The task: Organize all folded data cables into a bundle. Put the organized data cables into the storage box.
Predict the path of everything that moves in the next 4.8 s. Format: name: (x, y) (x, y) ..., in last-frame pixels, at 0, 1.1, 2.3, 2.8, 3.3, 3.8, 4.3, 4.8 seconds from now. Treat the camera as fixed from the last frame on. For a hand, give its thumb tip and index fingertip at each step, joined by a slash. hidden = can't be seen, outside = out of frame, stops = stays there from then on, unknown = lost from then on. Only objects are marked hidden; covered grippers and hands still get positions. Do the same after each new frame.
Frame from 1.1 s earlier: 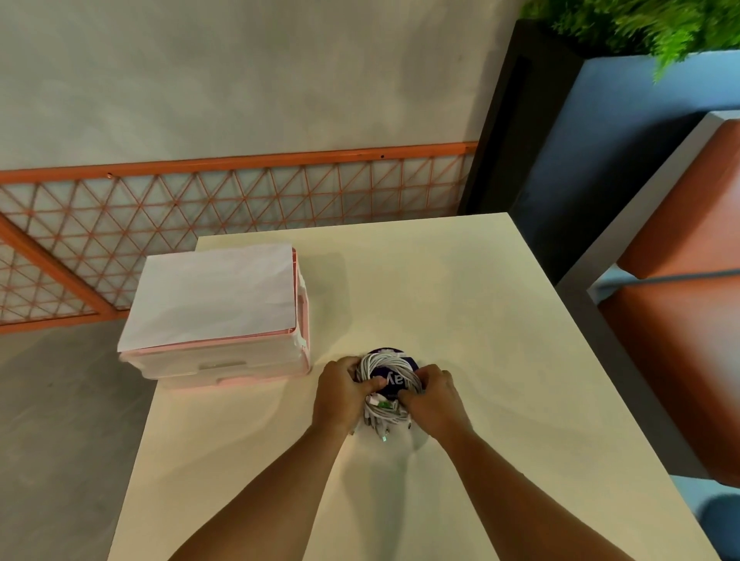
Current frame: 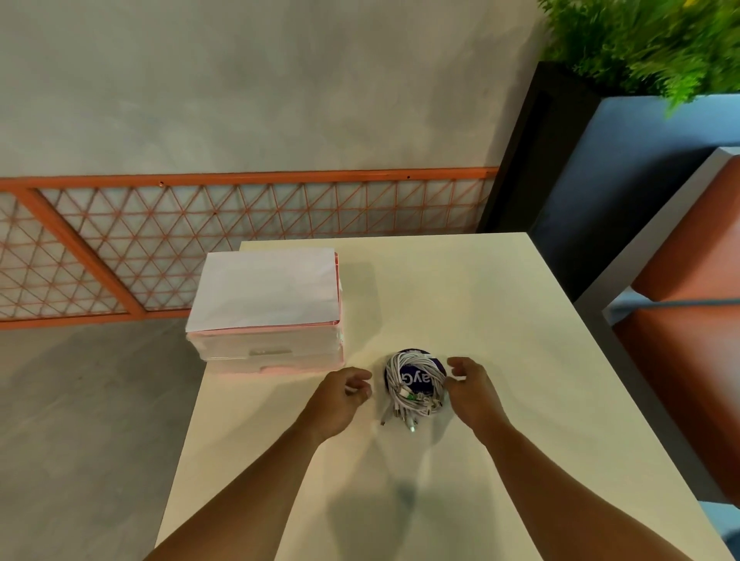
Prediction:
coiled white data cable bundle: (414, 385) (414, 385) (414, 385) (414, 385) (414, 385) (416, 383) (408, 367) (300, 397)
translucent plastic storage box drawer: (274, 361) (274, 359) (268, 402) stops
left hand: (368, 388)/(372, 376) (213, 356)/(212, 352) (198, 413)/(199, 416) (194, 403)/(186, 402) (372, 356)/(365, 361) (408, 379)/(396, 383) (396, 357)/(384, 361) (290, 386)/(287, 396)
right hand: (447, 381)/(444, 364) (335, 365)/(330, 355) (338, 409)/(334, 416) (341, 396)/(340, 407) (460, 391)/(462, 396) (430, 392)/(430, 397) (427, 370)/(426, 373) (332, 385)/(333, 391)

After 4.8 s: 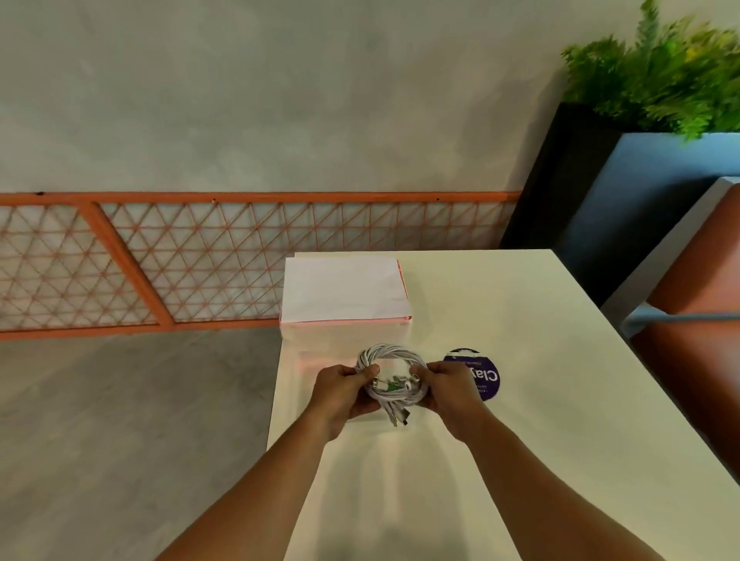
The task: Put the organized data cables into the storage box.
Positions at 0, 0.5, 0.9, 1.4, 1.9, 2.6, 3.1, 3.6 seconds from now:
coiled white data cable bundle: (393, 377) (347, 376) (340, 370) (341, 368) (341, 355) stops
translucent plastic storage box drawer: (345, 391) (345, 391) (345, 391) (345, 391) (345, 391) (346, 383) (347, 368) (347, 358)
left hand: (378, 370)/(374, 379) (337, 375)/(336, 380) (343, 368)/(335, 377) (342, 374)/(331, 373) (307, 363)/(305, 369) (310, 419)/(302, 383) (302, 385)/(287, 360) (306, 359)/(289, 343)
right hand: (411, 371)/(411, 377) (364, 382)/(362, 382) (348, 376)/(360, 359) (352, 382)/(359, 369) (369, 354)/(374, 356) (387, 410)/(392, 376) (392, 379)/(403, 355) (388, 354)/(400, 340)

